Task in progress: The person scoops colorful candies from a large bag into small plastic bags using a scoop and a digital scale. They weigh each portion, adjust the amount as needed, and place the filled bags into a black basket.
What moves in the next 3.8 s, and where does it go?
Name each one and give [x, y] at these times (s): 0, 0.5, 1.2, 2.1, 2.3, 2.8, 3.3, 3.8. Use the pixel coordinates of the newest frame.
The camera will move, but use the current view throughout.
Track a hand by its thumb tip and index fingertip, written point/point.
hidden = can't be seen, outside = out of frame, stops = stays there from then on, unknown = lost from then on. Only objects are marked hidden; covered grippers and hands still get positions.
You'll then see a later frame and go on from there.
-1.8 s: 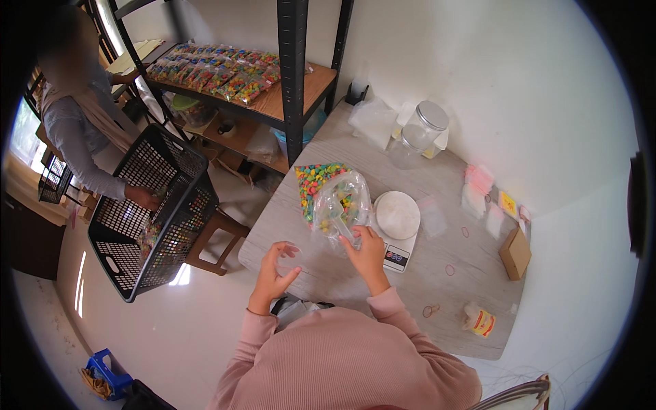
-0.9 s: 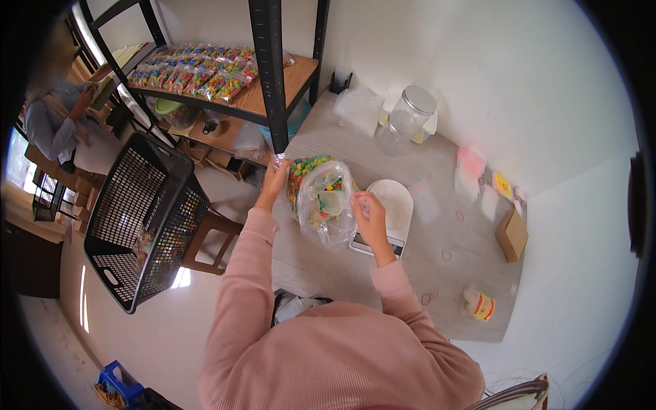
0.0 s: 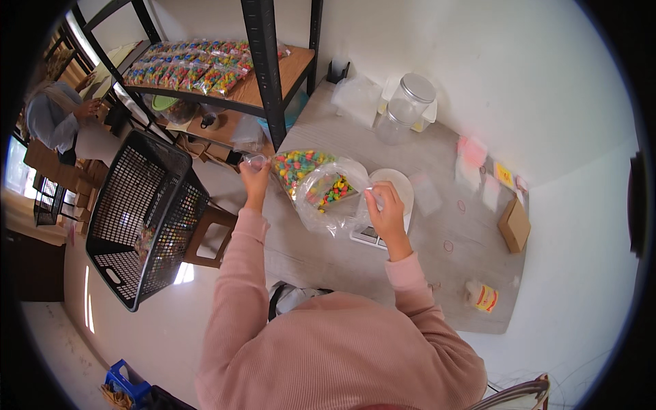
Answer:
large clear bag of colorful candies: [322, 188] [326, 195] [312, 188] [312, 203] stops
clear plastic scoop: [328, 192] [328, 192] [328, 192] [328, 192] [328, 196] [321, 204] [331, 210] [337, 212]
small clear zip bag for candies: [255, 162] [289, 173] [269, 183] [287, 228] [287, 228] [284, 226] [289, 225] [301, 223]
left hand: [268, 160]/[253, 160] [305, 184]/[289, 168] [275, 181]/[279, 173] [292, 221]/[289, 206] [292, 220]/[289, 206] [291, 224]/[294, 204] [303, 231]/[284, 214] [314, 234]/[295, 207]
right hand: [365, 193]/[372, 190] [346, 188]/[355, 185] [352, 168]/[350, 172] [338, 211]/[340, 205] [337, 216]/[339, 213] [340, 210]/[333, 218] [366, 210]/[359, 215] [382, 198]/[374, 207]

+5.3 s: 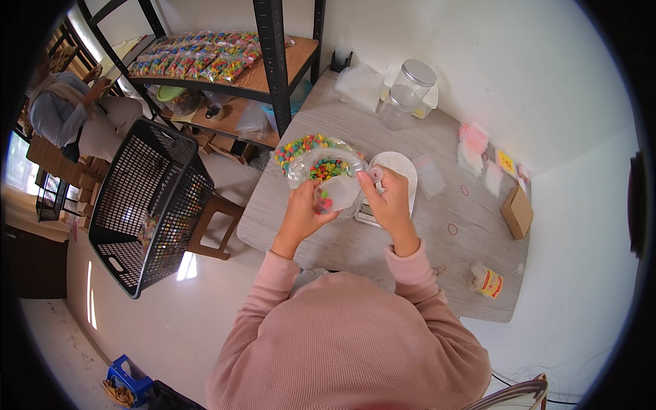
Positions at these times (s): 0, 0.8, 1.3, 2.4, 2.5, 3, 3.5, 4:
clear plastic scoop: [341, 191] [345, 194] [345, 182] [332, 183] [333, 182] [337, 189] [345, 185] [358, 164]
small clear zip bag for candies: [323, 201] [341, 157] [268, 171] [277, 202] [280, 201] [309, 199] [320, 197] [296, 197]
left hand: [337, 209]/[321, 183] [359, 165]/[343, 134] [280, 170]/[268, 149] [290, 198]/[279, 185] [299, 203]/[281, 186] [323, 208]/[309, 182] [332, 208]/[316, 178] [310, 205]/[293, 183]
right hand: [361, 174]/[365, 179] [384, 186]/[377, 197] [368, 190]/[366, 192] [366, 192]/[358, 199] [372, 190]/[364, 197] [378, 177]/[372, 188] [370, 182]/[374, 186] [389, 172]/[383, 178]

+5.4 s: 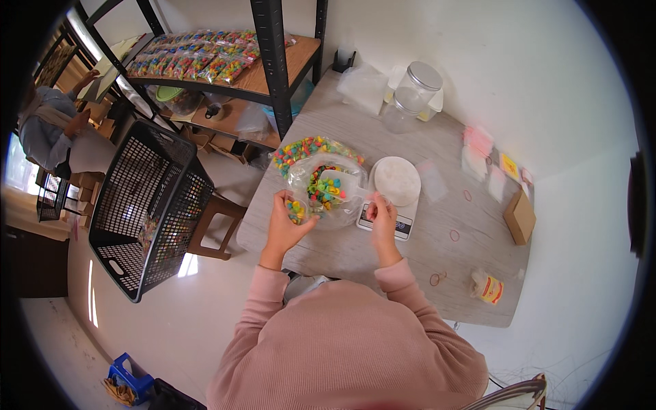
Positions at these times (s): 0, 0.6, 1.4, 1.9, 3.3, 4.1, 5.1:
clear plastic scoop: [337, 187] [333, 188] [344, 196] [356, 183] [332, 185] stops
small clear zip bag for candies: [296, 209] [305, 197] [313, 200] [305, 197] [334, 205] [333, 205] [330, 219]
left hand: [312, 215]/[291, 195] [325, 203]/[302, 182] [326, 212]/[309, 183] [325, 207]/[299, 181] [344, 226]/[339, 200] [335, 212]/[333, 190] [332, 206]/[335, 196]
right hand: [377, 192]/[366, 199] [374, 203]/[362, 205] [391, 190]/[382, 200] [398, 193]/[386, 199] [355, 198]/[350, 191] [350, 195]/[346, 190] [345, 205]/[342, 197]

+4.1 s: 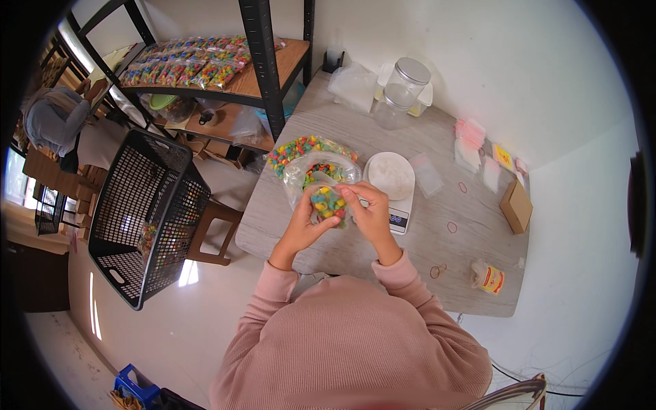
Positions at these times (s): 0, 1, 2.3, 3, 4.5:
small clear zip bag for candies: [329, 203] [327, 217] [341, 215] [338, 206] [396, 176]
left hand: [331, 208]/[328, 186] [327, 202]/[330, 192] [348, 224]/[344, 200] [336, 207]/[328, 192] [269, 196]/[264, 183]
right hand: [345, 190]/[340, 185] [340, 200]/[337, 192] [357, 201]/[356, 197] [364, 204]/[365, 202] [428, 194]/[432, 197]

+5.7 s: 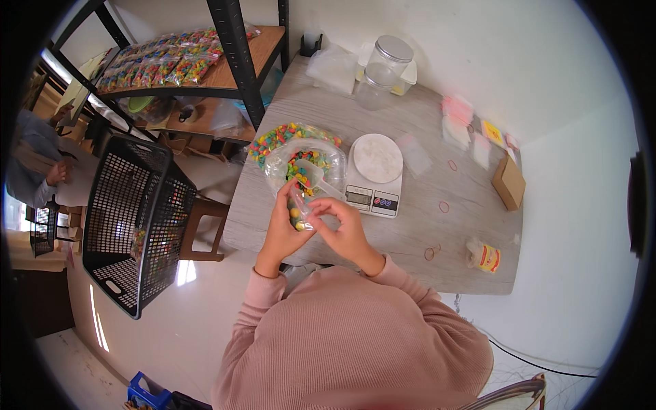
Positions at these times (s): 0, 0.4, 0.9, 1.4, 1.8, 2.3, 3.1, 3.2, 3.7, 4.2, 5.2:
clear plastic scoop: [312, 173] [312, 176] [323, 175] [311, 196] [322, 173] [306, 172] stops
small clear zip bag for candies: [299, 210] [280, 210] [288, 205] [288, 205] [285, 204] [305, 204] [324, 219] [342, 199] [380, 154] [381, 155] [384, 149]
left hand: [321, 225]/[293, 179] [301, 217]/[278, 189] [305, 211]/[280, 187] [305, 212]/[279, 186] [306, 208]/[273, 184] [316, 219]/[287, 184] [317, 209]/[317, 199] [306, 202]/[302, 188] [278, 198]/[273, 185] [273, 197]/[264, 184] [276, 195]/[265, 180]
right hand: [313, 219]/[314, 203] [337, 196]/[344, 191] [376, 179]/[371, 176] [366, 187]/[364, 184] [370, 179]/[366, 177] [325, 199]/[328, 181] [333, 205]/[335, 188] [355, 183]/[362, 168] [406, 156]/[405, 155] [415, 168]/[415, 170] [404, 152]/[408, 144]

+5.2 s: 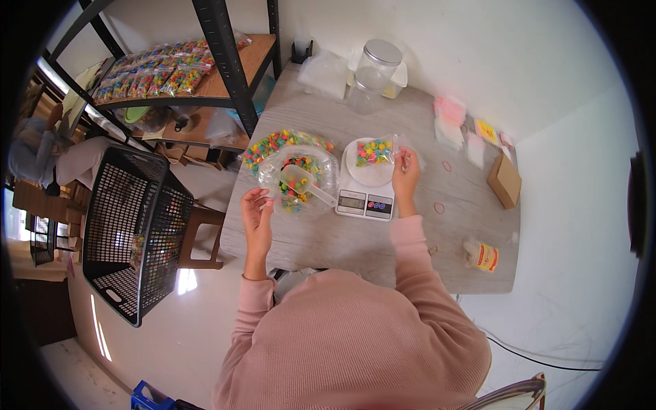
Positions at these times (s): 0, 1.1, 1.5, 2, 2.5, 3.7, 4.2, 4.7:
small clear zip bag for candies: [376, 153] [315, 196] [315, 197] [315, 201] [303, 205] [124, 265] hidden hidden
left hand: [270, 202]/[259, 187] [293, 183]/[293, 182] [296, 187]/[295, 185] [302, 189]/[300, 186] [305, 200]/[300, 198] [125, 255]/[123, 252] [149, 238]/[135, 236] [217, 208]/[199, 194]
right hand: [397, 155]/[400, 147] [338, 179]/[350, 153] [337, 180]/[351, 159] [327, 186]/[339, 159] [312, 200]/[317, 172] [409, 173]/[413, 166] [417, 167]/[416, 167] [424, 165]/[428, 158]

